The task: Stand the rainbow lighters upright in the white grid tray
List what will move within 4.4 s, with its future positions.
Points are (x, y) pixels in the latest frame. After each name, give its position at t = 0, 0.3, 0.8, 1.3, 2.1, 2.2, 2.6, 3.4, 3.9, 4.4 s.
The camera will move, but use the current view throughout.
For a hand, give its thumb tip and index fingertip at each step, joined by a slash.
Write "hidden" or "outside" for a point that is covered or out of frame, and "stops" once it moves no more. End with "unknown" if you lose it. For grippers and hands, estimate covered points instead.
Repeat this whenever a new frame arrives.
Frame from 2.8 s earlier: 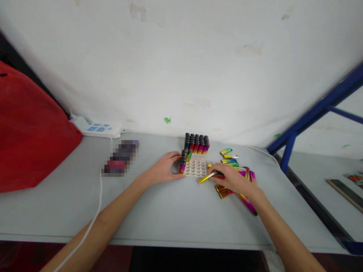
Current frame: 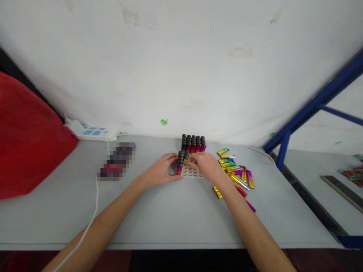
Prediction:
green-gold lighter: (223, 152) (224, 151) (218, 144) (203, 157) (201, 161) (201, 161) (197, 159) (188, 163) stops
right hand: (186, 161)/(191, 163) (224, 145)/(226, 147) (213, 136)/(214, 140) (201, 144)/(200, 160) (197, 148)/(200, 165) (197, 149)/(200, 165) (195, 154)/(191, 158) (184, 160)/(193, 165) (182, 165)/(190, 166) (227, 157)/(227, 159)

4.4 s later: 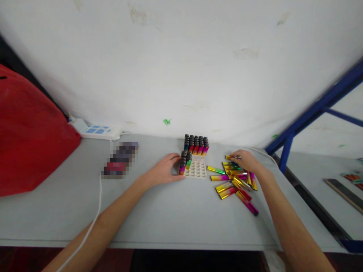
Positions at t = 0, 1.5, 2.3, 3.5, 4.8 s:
silver-gold lighter: (233, 156) (204, 162) (199, 170) (188, 165) (188, 165)
blue-gold lighter: (230, 163) (230, 163) (230, 163) (231, 164) (202, 165)
right hand: (228, 158)/(229, 160) (196, 159)/(202, 170) (195, 162)/(198, 170) (230, 164)/(230, 163) (199, 154)/(202, 170)

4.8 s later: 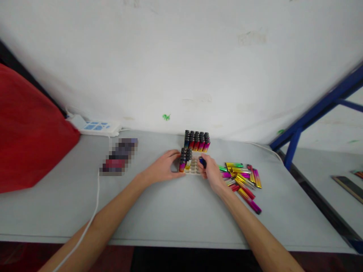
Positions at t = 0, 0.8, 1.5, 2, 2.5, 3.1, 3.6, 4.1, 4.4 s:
blue-gold lighter: (202, 162) (204, 162) (190, 167) (186, 166) stops
green-gold lighter: (235, 165) (235, 165) (235, 165) (235, 165) (232, 162) (231, 147) (212, 155) stops
right hand: (199, 150)/(202, 167) (204, 151)/(196, 161) (190, 165)/(192, 168) (202, 161)/(204, 167) (236, 162)/(235, 163) (235, 137)/(231, 142) (203, 148)/(209, 161) (203, 151)/(209, 164) (203, 152)/(206, 162)

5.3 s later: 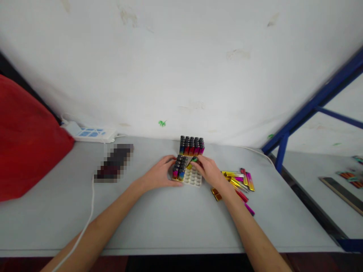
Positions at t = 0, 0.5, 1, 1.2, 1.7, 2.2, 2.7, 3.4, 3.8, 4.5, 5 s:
green-gold lighter: (212, 172) (212, 172) (212, 157) (211, 153) (204, 157) (210, 157) (211, 159) (208, 162) (198, 168) (190, 164) (190, 163)
left hand: (181, 186)/(181, 165) (183, 183)/(181, 164) (182, 181)/(181, 163) (183, 180)/(181, 164) (184, 182)/(182, 163) (147, 152)/(141, 143) (168, 174)/(167, 154) (184, 182)/(182, 160) (184, 183)/(180, 165) stops
right hand: (190, 163)/(194, 167) (210, 166)/(208, 164) (209, 160)/(209, 157) (209, 150)/(210, 146) (199, 152)/(201, 162) (204, 151)/(205, 163) (203, 153)/(209, 167) (200, 158)/(205, 169) (194, 161)/(199, 169) (188, 167)/(192, 169) (239, 184)/(238, 182)

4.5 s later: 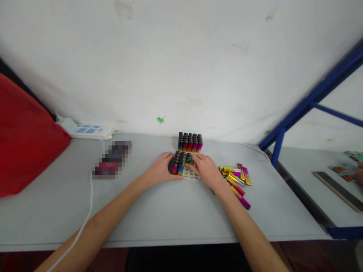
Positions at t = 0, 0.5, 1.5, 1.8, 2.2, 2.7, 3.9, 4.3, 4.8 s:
silver-gold lighter: (236, 178) (243, 179) (208, 154) (202, 155) (203, 156) (204, 156) (188, 162) stops
magenta-gold lighter: (233, 174) (233, 174) (233, 174) (233, 174) (233, 174) (233, 174) hidden (231, 172) (223, 156)
right hand: (186, 163)/(190, 165) (236, 179)/(235, 177) (210, 142)/(203, 148) (197, 148)/(203, 162) (198, 153)/(202, 164) (197, 153)/(201, 162) (218, 165)/(215, 166) (234, 176)/(229, 174) (226, 145)/(224, 152)

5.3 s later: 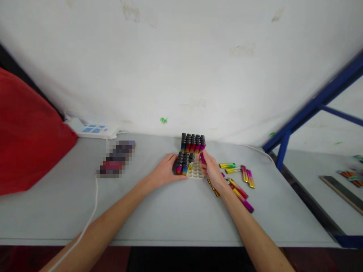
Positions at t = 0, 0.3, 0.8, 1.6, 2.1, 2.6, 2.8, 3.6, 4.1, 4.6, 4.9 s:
magenta-gold lighter: (203, 159) (203, 161) (203, 163) (195, 167) (191, 165) stops
silver-gold lighter: (233, 170) (233, 170) (233, 170) (233, 170) (233, 170) (233, 170) (234, 169) (217, 152) (203, 164) (205, 163) (207, 165)
right hand: (201, 148)/(198, 160) (200, 150)/(203, 166) (200, 152)/(203, 167) (193, 164)/(193, 166) (187, 168)/(194, 172) (241, 166)/(239, 163) (234, 170)/(231, 169) (218, 142)/(213, 145) (199, 155)/(203, 170) (200, 155)/(204, 170) (204, 152)/(198, 163)

